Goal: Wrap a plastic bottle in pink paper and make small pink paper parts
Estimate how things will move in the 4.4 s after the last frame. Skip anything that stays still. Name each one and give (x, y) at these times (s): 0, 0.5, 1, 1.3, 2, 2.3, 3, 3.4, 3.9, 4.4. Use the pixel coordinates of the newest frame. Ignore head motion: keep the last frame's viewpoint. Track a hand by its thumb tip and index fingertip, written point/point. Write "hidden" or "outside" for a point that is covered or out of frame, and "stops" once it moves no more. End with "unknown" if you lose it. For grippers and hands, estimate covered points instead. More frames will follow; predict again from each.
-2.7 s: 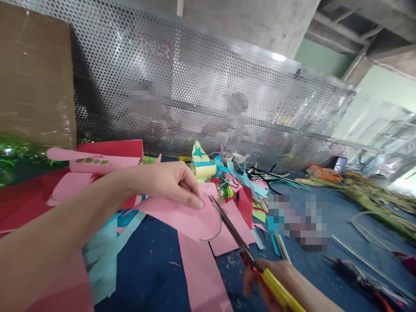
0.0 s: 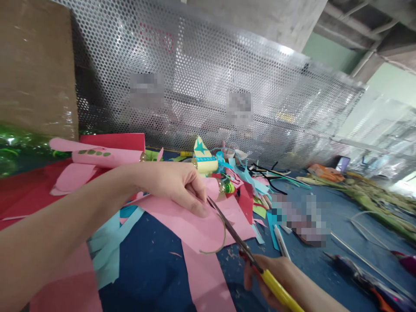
scissors with yellow and red handles: (252, 259) (258, 248) (264, 237) (267, 232) (257, 232) (266, 247) stops
rounded pink paper cutout: (192, 223) (190, 224) (189, 224) (197, 213) (233, 234) (239, 237) (260, 216) (246, 223) (231, 236) (240, 213)
plastic bottle wrapped in plain pink paper: (209, 188) (209, 188) (209, 188) (209, 188) (198, 184) (202, 189) (187, 178) (181, 178) stops
left hand: (207, 218)/(203, 222) (204, 219)/(189, 220) (206, 218)/(196, 220) (215, 207)/(208, 212) (233, 199)/(228, 189) (244, 203)/(231, 191) (195, 186)/(199, 170) (227, 200)/(225, 202) (236, 207)/(232, 213) (241, 220)/(241, 217)

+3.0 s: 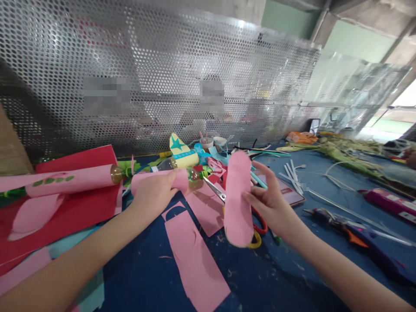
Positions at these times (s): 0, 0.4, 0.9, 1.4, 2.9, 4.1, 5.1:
rounded pink paper cutout: (239, 199) (226, 211) (214, 227) (220, 202) (228, 218) (226, 200) (217, 187)
plastic bottle wrapped in plain pink paper: (164, 182) (155, 184) stops
left hand: (175, 187)/(177, 170) (205, 194)/(206, 195) (213, 198)/(213, 204) (219, 210)/(221, 206) (229, 216)/(224, 229) (233, 219)/(231, 223) (229, 207)/(213, 220)
right hand: (243, 191)/(248, 168) (233, 207)/(224, 207) (228, 229)/(211, 226) (226, 207)/(234, 214) (232, 201)/(237, 208) (232, 200)/(230, 201) (230, 203)/(231, 213)

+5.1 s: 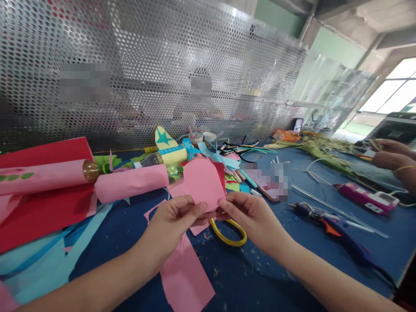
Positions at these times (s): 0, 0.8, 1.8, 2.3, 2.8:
rounded pink paper cutout: (203, 185) (207, 181) (209, 205) (212, 192) (205, 217)
left hand: (216, 206)/(198, 220) (209, 207)/(202, 203) (210, 203)/(215, 192) (192, 185)/(198, 179) (207, 192)/(211, 194)
right hand: (217, 201)/(218, 212) (220, 198)/(216, 209) (207, 227)/(213, 201) (230, 201)/(232, 185) (235, 202)/(227, 188)

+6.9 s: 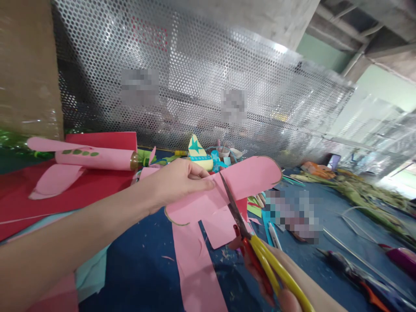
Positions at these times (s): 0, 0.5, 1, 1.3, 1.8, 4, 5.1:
scissors with yellow and red handles: (246, 232) (246, 233) (245, 231) (245, 231) (246, 233) (283, 203) (268, 224)
rounded pink paper cutout: (221, 190) (220, 190) (219, 188) (215, 189) (219, 195) hidden (222, 215)
right hand: (267, 297)/(235, 240) (278, 293)/(230, 250) (281, 289)/(235, 258) (272, 287)/(234, 255) (263, 282)/(234, 245) (268, 204)/(272, 203) (226, 197)/(223, 198)

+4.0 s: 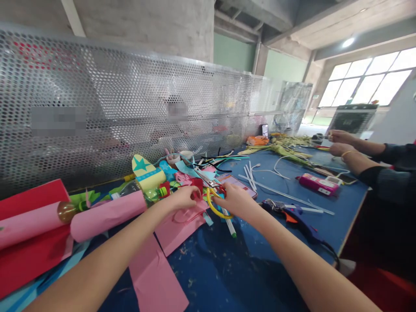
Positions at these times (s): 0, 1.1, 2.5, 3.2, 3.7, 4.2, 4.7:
scissors with yellow and red handles: (212, 192) (186, 220) stops
rounded pink paper cutout: hidden (163, 229) (176, 208) stops
rectangular pink paper sheet: (180, 227) (180, 227) (158, 252) (176, 215) (181, 251) (155, 247) (154, 250)
right hand: (214, 194)/(219, 191) (173, 207)/(174, 209) (171, 278)/(170, 263) (198, 201)/(202, 200) (191, 216)/(202, 211) (183, 230)/(185, 224) (180, 251)/(176, 223)

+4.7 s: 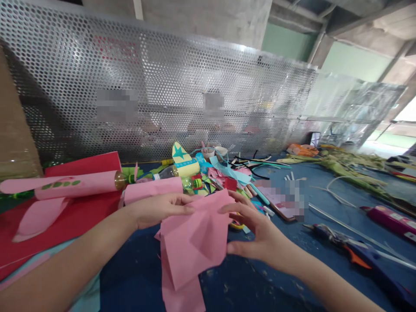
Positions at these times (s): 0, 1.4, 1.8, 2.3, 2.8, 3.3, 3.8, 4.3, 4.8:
rectangular pink paper sheet: (196, 236) (218, 241) (213, 236) (214, 225) (218, 218) (219, 216) (219, 213) (219, 211) (231, 203)
left hand: (203, 211)/(208, 214) (221, 255)/(226, 238) (212, 240)/(220, 228) (210, 224)/(196, 227) (210, 229)/(206, 218) (207, 223)/(203, 222) (206, 222)/(210, 206) (208, 217)/(209, 210) (224, 217)/(226, 215)
right hand: (223, 246)/(219, 215) (230, 214)/(244, 212) (236, 207)/(240, 209) (233, 207)/(241, 213) (239, 202)/(249, 210) (239, 202)/(250, 211) (241, 200)/(251, 210) (250, 195)/(245, 204) (226, 216)/(226, 217)

